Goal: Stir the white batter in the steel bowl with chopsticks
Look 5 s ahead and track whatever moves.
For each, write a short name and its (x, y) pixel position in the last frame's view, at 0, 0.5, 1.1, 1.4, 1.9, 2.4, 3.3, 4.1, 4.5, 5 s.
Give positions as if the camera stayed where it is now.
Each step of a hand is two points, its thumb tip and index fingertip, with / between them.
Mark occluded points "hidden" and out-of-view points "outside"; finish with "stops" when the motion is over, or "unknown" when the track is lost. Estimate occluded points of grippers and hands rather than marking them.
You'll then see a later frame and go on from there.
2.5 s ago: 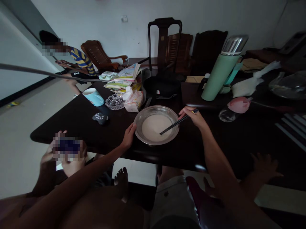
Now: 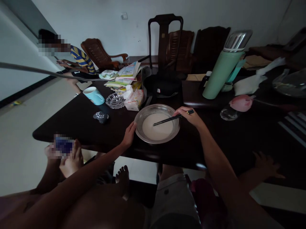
pair of black chopsticks: (174, 118) (179, 116) (174, 120) (180, 119) (173, 120) (177, 117) (180, 119) (177, 121) (176, 120) (174, 116)

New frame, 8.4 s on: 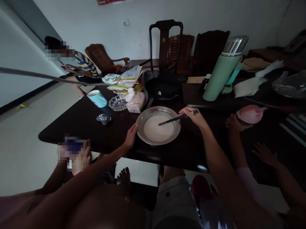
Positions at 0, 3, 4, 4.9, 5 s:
left hand: (139, 125)/(141, 122) (125, 143)/(123, 146) (140, 128)/(143, 124) (138, 126)/(141, 123) (138, 126)/(142, 123)

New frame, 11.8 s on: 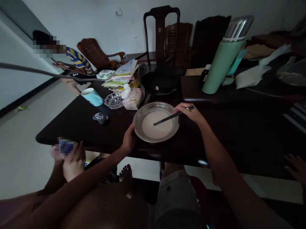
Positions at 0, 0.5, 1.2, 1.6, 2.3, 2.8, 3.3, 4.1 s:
pair of black chopsticks: (174, 116) (177, 113) (175, 113) (178, 111) (179, 112) (176, 115) (178, 112) (180, 114)

